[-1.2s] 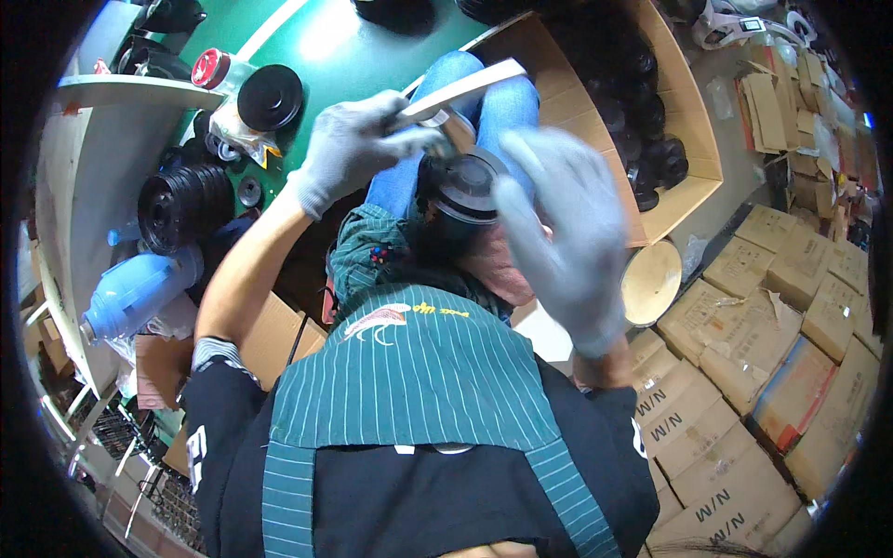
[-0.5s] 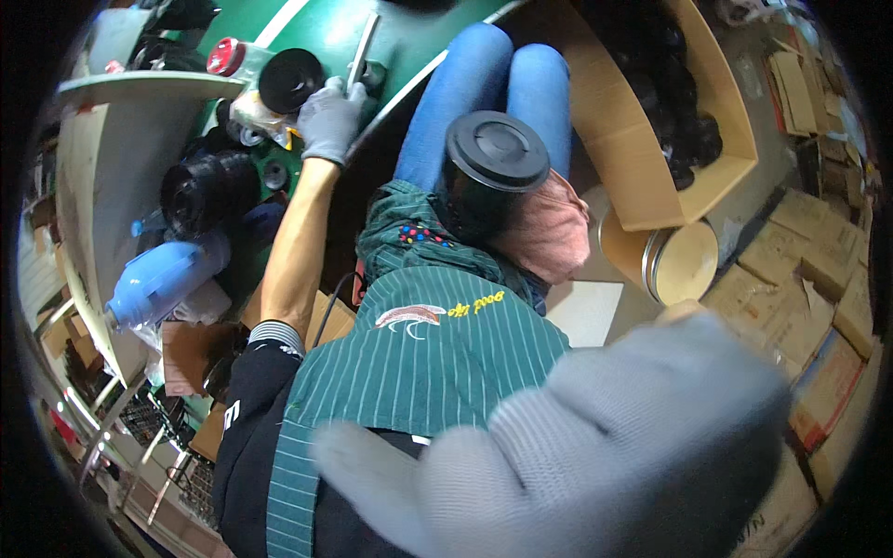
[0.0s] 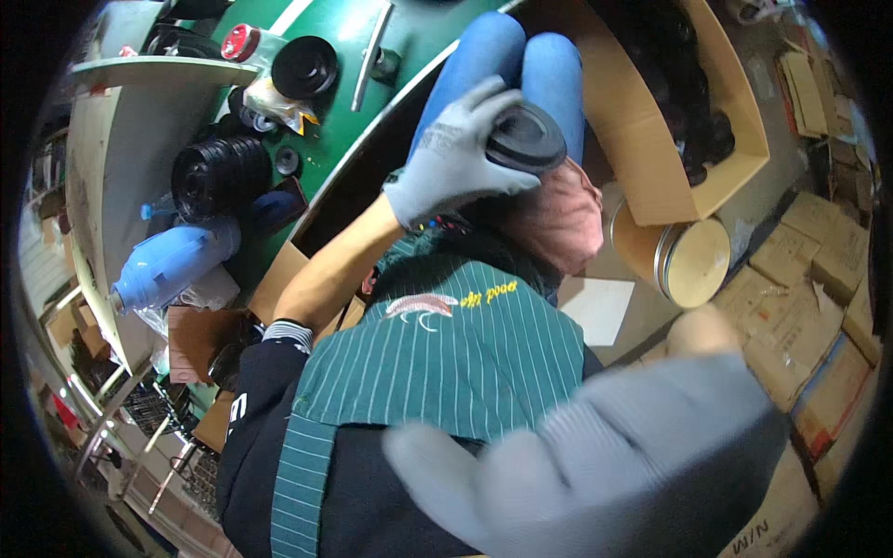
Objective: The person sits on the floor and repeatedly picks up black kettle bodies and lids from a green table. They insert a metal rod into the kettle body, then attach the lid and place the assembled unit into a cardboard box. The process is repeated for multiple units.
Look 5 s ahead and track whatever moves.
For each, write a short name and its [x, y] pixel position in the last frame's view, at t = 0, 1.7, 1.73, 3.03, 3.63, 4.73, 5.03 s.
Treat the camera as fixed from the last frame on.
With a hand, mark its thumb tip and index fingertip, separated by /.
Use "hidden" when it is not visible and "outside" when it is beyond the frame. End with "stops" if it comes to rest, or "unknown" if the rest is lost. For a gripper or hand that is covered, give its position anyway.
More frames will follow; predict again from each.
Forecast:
black kettle body: [513, 156] [343, 62] [344, 58] outside stops
black kettle body: hidden hidden hidden [196, 0] outside [386, 114] [371, 152]
left hand: [518, 184]/[515, 97] [312, 112]/[280, 45] [296, 81]/[266, 28] [202, 6]/outside [221, 33]/outside [319, 116]/[346, 102] [348, 165]/[366, 148]
right hand: [448, 435]/[547, 459] [478, 86]/[479, 71] [473, 87]/[476, 73] [508, 80]/[504, 58] [318, 3]/outside [460, 37]/[442, 47] outside

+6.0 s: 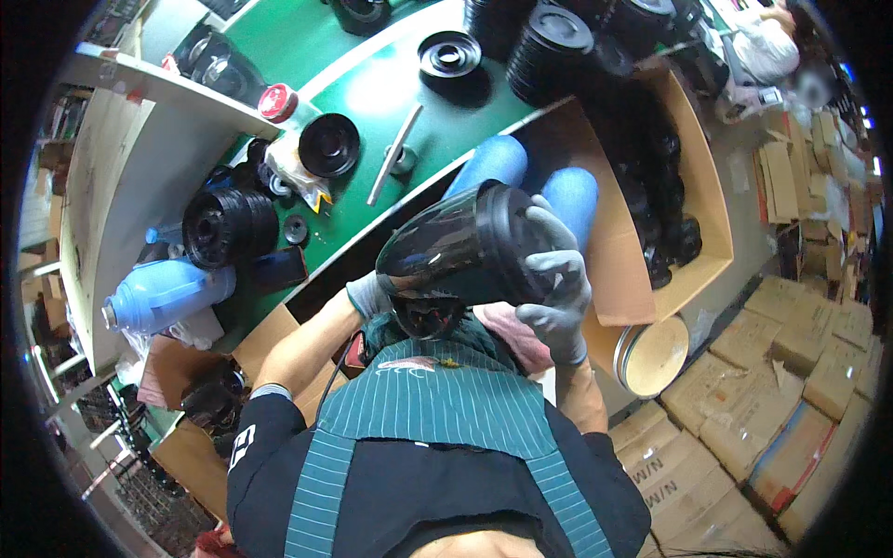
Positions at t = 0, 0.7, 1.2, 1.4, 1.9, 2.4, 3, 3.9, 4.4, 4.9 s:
metal T-handle wrench: [396, 156] [396, 156] [396, 156] [396, 156] [396, 156] [396, 156] [396, 156] [517, 188] [516, 215] [515, 244]
black kettle body: [446, 254] [455, 271] [459, 255] [448, 265] [446, 246] [453, 249] [480, 250] [493, 283] [494, 290] [495, 298]
round black threaded lid: [513, 244] [521, 273] [543, 252] [545, 283] [530, 263] [542, 267] [578, 271] [506, 252] [504, 260] [501, 269]
left hand: [429, 284]/[451, 257] [442, 289]/[459, 279] [394, 242]/[406, 208] [399, 238]/[406, 203] [404, 224]/[412, 204] [409, 234]/[417, 205] [430, 232]/[436, 190] [487, 203]/[506, 164] [558, 312]/[590, 229] [524, 184]/[544, 165]
right hand: [504, 323]/[528, 265] [508, 349]/[531, 297] [546, 263]/[540, 226] [561, 294]/[551, 206] [563, 291]/[552, 232] [568, 322]/[584, 219] [587, 297]/[583, 224] [618, 233]/[566, 195] [543, 187]/[526, 166] [535, 339]/[524, 331]

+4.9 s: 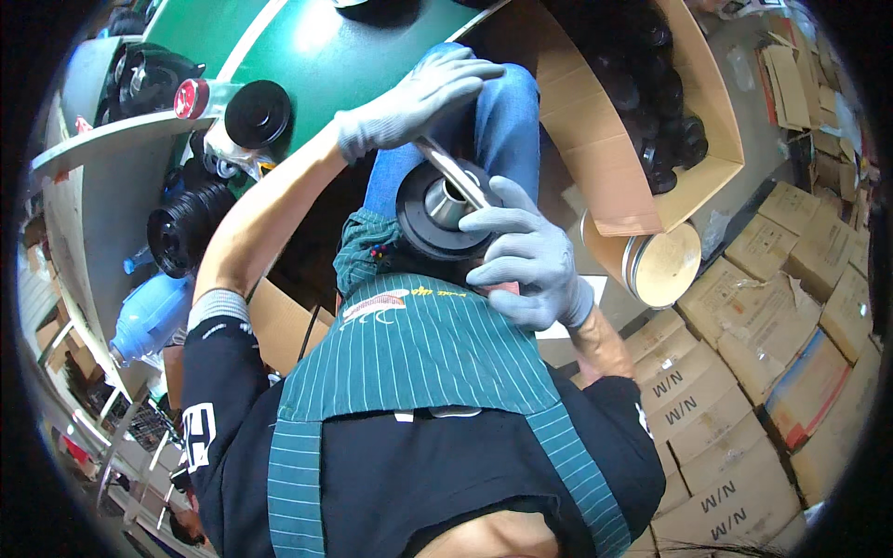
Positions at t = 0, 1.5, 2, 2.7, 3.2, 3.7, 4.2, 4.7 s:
metal T-handle wrench: [449, 181] [331, 66] stops
black kettle body: [441, 246] [445, 214] [371, 99] outside outside stops
black kettle body: [158, 81] [158, 81] [158, 81] [158, 81] [158, 81] [163, 64] outside [447, 153]
round black threaded lid: [444, 211] [445, 191] [406, 27] hidden hidden hidden hidden hidden
round black threaded lid: [258, 114] [258, 114] [258, 114] [258, 114] [262, 115] [332, 96] [366, 90] [434, 253]
left hand: [468, 100]/[494, 73] [323, 86]/[335, 90] [337, 168]/[297, 137] outside [140, 119]/[128, 101] [157, 61]/[158, 55] [144, 47]/[138, 30] [359, 192]/[403, 165]
right hand: [493, 289]/[481, 280] [456, 250]/[482, 176] [483, 56]/[427, 61] [420, 116]/[384, 119] [267, 107]/[259, 54] [334, 97]/[349, 74] [379, 95]/[388, 63] [455, 270]/[469, 239]

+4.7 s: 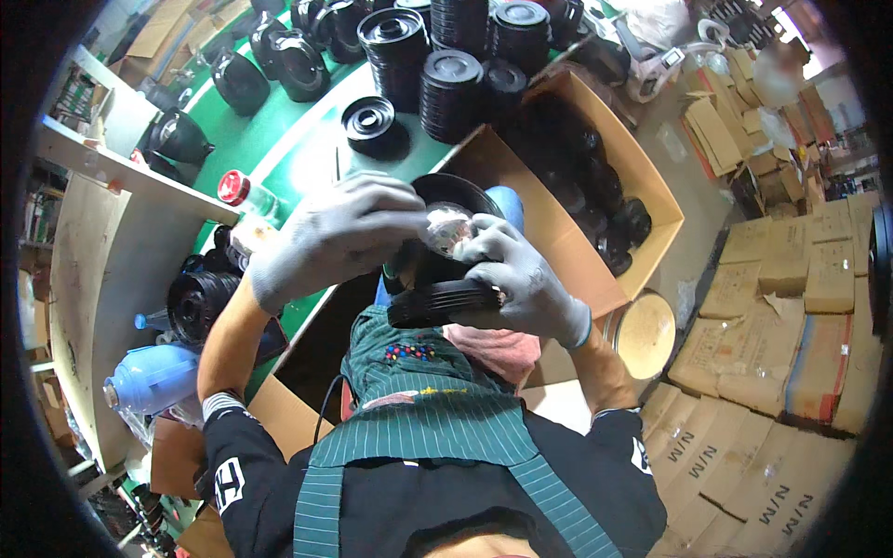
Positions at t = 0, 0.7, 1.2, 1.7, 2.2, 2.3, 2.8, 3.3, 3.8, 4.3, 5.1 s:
black kettle body: [446, 230] [412, 246] [414, 271] [411, 283] [438, 285] [437, 283] [423, 305] [443, 285] [423, 265] [429, 266] [479, 284]
round black threaded lid: [444, 303] [472, 295] [473, 244] [462, 268] [511, 271] [508, 273] [482, 305] [509, 277] [507, 247] [514, 256] [521, 232]
left hand: [393, 251]/[426, 224] [389, 253]/[386, 225] [389, 293]/[402, 272] [417, 308]/[423, 269] [393, 273]/[392, 250] [397, 276]/[396, 252] [413, 346]/[440, 291] [395, 280]/[424, 246] [371, 263]/[377, 227] [382, 259]/[391, 224] [427, 318]/[436, 281]
right hand: [461, 317]/[469, 284] [481, 307]/[490, 266] [476, 294]/[485, 226] [470, 339]/[471, 286] [518, 255]/[514, 223] [510, 262]/[510, 226] [474, 364]/[455, 303] [509, 245]/[487, 238] [518, 245]/[498, 203] [515, 255]/[506, 215] [516, 235]/[499, 217]

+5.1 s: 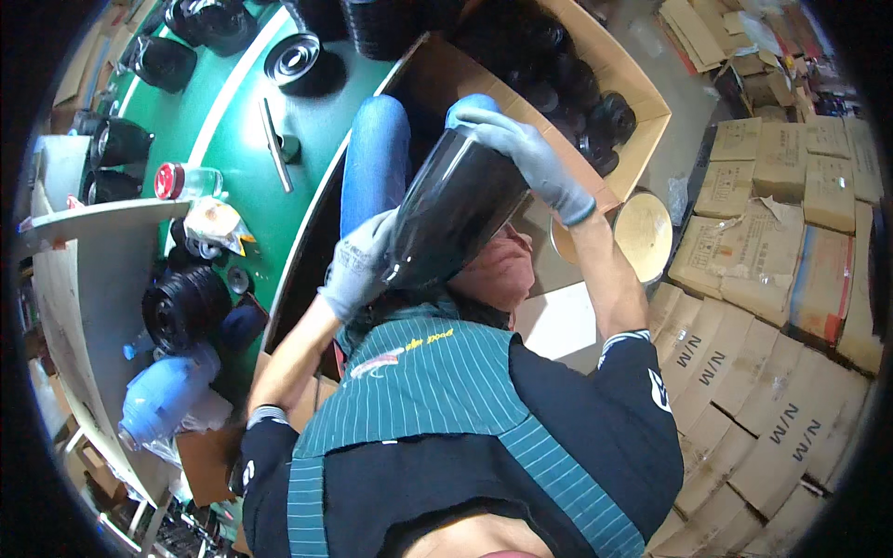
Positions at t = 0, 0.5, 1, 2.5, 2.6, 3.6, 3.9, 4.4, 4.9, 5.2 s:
metal T-handle wrench: [279, 145] [277, 141] [397, 140] [398, 156] [404, 161] [408, 161] [410, 168] [409, 167] [406, 183] [416, 198]
black kettle body: [449, 209] [417, 230] [416, 243] [401, 232] [401, 232] [417, 240] stops
round black threaded lid: [488, 144] [419, 165] [414, 207] [400, 205] [400, 205] [411, 200] [419, 210] stops
left hand: [400, 256]/[400, 213] [291, 146]/[264, 133] [369, 169]/[375, 119] [435, 131]/[449, 125] [433, 133]/[443, 127] [393, 171]/[393, 150] [411, 193]/[381, 162] [401, 186]/[371, 129] [390, 173]/[376, 156] [383, 158]/[383, 155]
right hand: [481, 149]/[458, 130] [406, 153]/[392, 143] [517, 122]/[455, 98] [465, 256]/[440, 248] [469, 247]/[442, 240] [435, 245]/[448, 146] [451, 104]/[416, 102] [429, 106]/[402, 120] [433, 112]/[398, 119] [498, 135]/[496, 175]

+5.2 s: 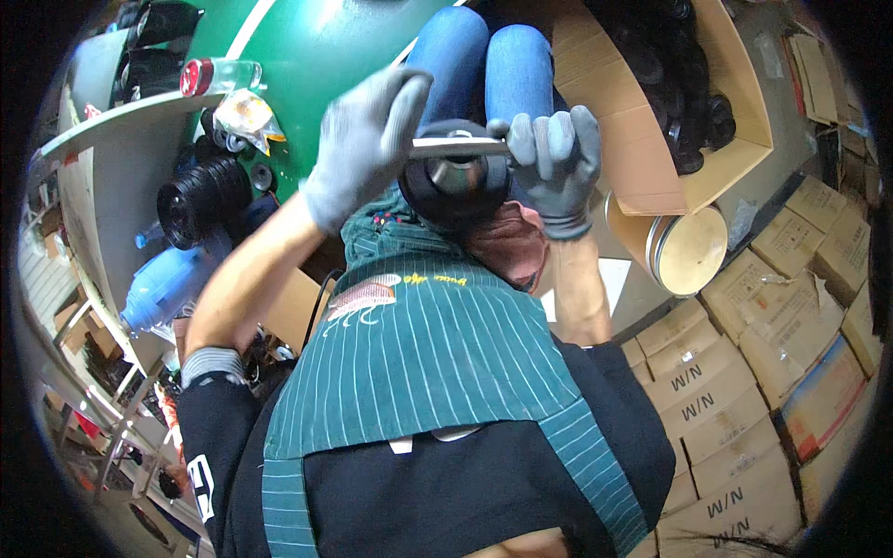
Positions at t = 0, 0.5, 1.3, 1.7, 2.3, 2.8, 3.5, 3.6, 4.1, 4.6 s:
metal T-handle wrench: [456, 153] [453, 136] [313, 69] [306, 81] stops
black kettle body: [453, 206] [453, 206] [433, 212] [346, 77] outside hidden hidden hidden hidden hidden
round black threaded lid: [455, 177] [455, 177] [425, 227] [411, 16] hidden hidden hidden hidden hidden hidden
pink towel: [508, 244] [508, 244] [508, 244] [508, 244] [508, 244] [517, 215] [558, 169] [551, 161] [533, 177] [533, 187]
left hand: [428, 93]/[434, 85] [460, 49]/[469, 83] [325, 99]/[299, 83] [339, 146]/[292, 123] outside [481, 178]/[514, 134] [508, 123]/[514, 87] [502, 134]/[507, 105] [474, 173]/[475, 158] [497, 175]/[494, 169]
right hand: [582, 100]/[565, 147] [579, 169]/[542, 165] [445, 285]/[458, 206] [480, 34]/[428, 43] [559, 195]/[589, 161] [537, 244]/[591, 210] [631, 198]/[647, 183] [603, 186]/[619, 173] [571, 186]/[587, 181] [547, 192]/[580, 149]

